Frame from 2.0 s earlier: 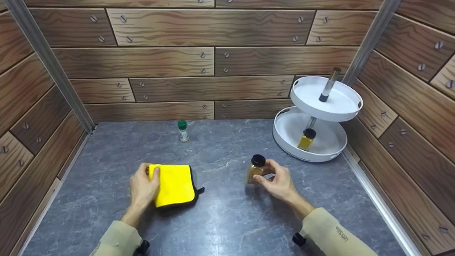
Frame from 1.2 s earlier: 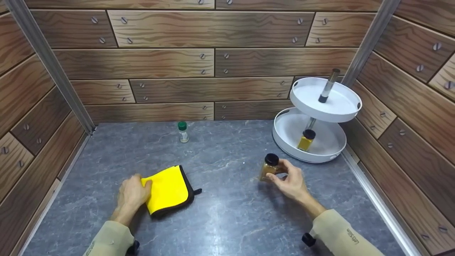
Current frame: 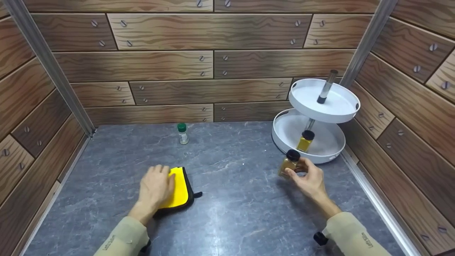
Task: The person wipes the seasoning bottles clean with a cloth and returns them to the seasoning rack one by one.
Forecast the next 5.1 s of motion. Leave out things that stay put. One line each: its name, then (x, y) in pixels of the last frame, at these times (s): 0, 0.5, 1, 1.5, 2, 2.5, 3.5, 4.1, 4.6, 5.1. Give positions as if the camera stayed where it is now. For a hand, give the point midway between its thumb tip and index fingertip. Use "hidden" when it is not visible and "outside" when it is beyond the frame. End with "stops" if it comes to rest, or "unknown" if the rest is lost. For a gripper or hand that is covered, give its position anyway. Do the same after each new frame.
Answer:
brown spice jar with black cap: (289, 164) (299, 161) (308, 156) (315, 149) (324, 143) (328, 139) (321, 143) stops
left hand: (180, 176) (213, 174) (239, 170) (261, 164) (282, 156) (293, 152) (298, 153) (295, 151) (289, 151) (273, 146)
right hand: (295, 168) (304, 166) (313, 161) (320, 155) (328, 149) (333, 146) (328, 151) (325, 153) (329, 151) (312, 151)

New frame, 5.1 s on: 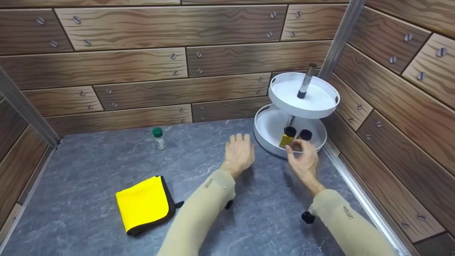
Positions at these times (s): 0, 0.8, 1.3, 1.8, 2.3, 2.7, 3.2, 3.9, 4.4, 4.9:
left hand: (255, 145) (208, 154) (182, 166) (156, 179) (138, 189) (134, 195) (130, 198) (127, 202) stops
right hand: (294, 148) (246, 154) (229, 149) (213, 154) (203, 152) (197, 156) (189, 153) (177, 149) (170, 142) (169, 143)

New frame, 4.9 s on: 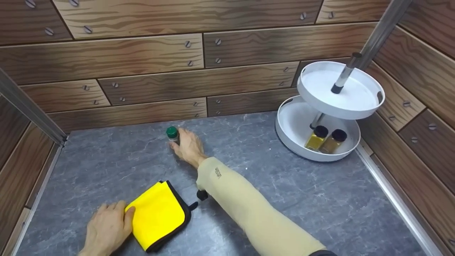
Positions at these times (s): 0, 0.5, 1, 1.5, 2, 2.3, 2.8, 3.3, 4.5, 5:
yellow cloth with black trim: (157, 215) (158, 218) (166, 221) (178, 218) (195, 212) (202, 213) (207, 201) (206, 210) (205, 199) (205, 207)
small seasoning bottle with green cap: (173, 137) (185, 141) (201, 151) (220, 179) (216, 196) (214, 198) (219, 193) (222, 189) (216, 195) (221, 188)
left hand: (141, 211) (142, 210) (154, 202) (170, 192) (192, 185) (202, 188) (209, 189) (209, 189) (209, 182) (209, 185)
right hand: (183, 142) (192, 147) (209, 157) (226, 182) (223, 199) (221, 201) (224, 196) (227, 192) (223, 196) (227, 190)

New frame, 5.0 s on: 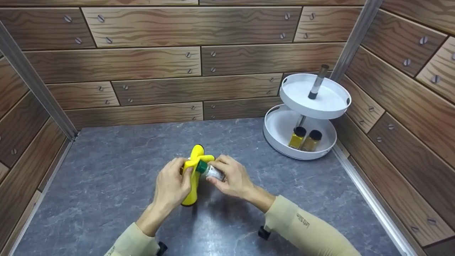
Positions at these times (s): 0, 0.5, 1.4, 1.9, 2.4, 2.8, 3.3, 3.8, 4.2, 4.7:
yellow cloth with black trim: (193, 174) (192, 175) (198, 164) (201, 174) (201, 167) (202, 176) (199, 177) (199, 175) (198, 184) (188, 183)
small seasoning bottle with green cap: (210, 171) (213, 168) (210, 166) (209, 169) (208, 171) (211, 163) (206, 173) (209, 169) (210, 166) (222, 174)
left hand: (199, 168) (194, 165) (208, 172) (207, 175) (206, 169) (207, 177) (204, 170) (204, 177) (198, 180) (186, 174)
right hand: (215, 174) (218, 171) (217, 169) (216, 170) (216, 173) (218, 165) (213, 176) (215, 171) (218, 168) (229, 176)

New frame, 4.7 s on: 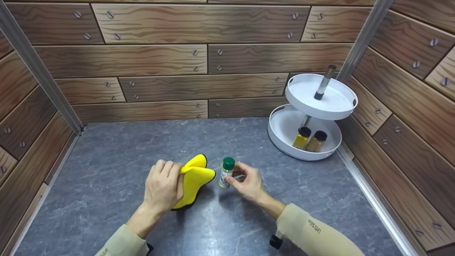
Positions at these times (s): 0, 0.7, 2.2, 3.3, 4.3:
yellow cloth with black trim: (192, 180) (190, 182) (193, 180) (207, 173) (207, 184)
small seasoning bottle with green cap: (226, 172) (227, 187) (225, 184) (215, 176) (215, 172)
left hand: (190, 171) (188, 171) (191, 168) (214, 171) (212, 175)
right hand: (232, 175) (234, 190) (232, 188) (223, 180) (222, 176)

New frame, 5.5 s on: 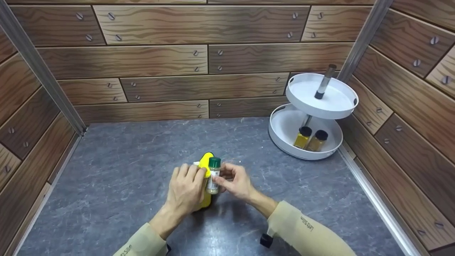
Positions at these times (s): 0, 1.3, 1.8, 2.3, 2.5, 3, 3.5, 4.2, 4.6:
yellow cloth with black trim: (206, 176) (206, 187) (201, 184) (198, 182) (198, 182) (198, 182) (199, 182) stops
small seasoning bottle with green cap: (214, 175) (218, 164) (226, 166) (229, 179) (230, 183) (229, 185) (229, 185) (229, 183) (223, 175)
left hand: (210, 174) (212, 182) (201, 170) (196, 168) (196, 168) (196, 169) (196, 170) (197, 166) (200, 163)
right hand: (222, 178) (225, 168) (232, 170) (235, 183) (236, 187) (235, 189) (236, 186) (234, 187) (229, 181)

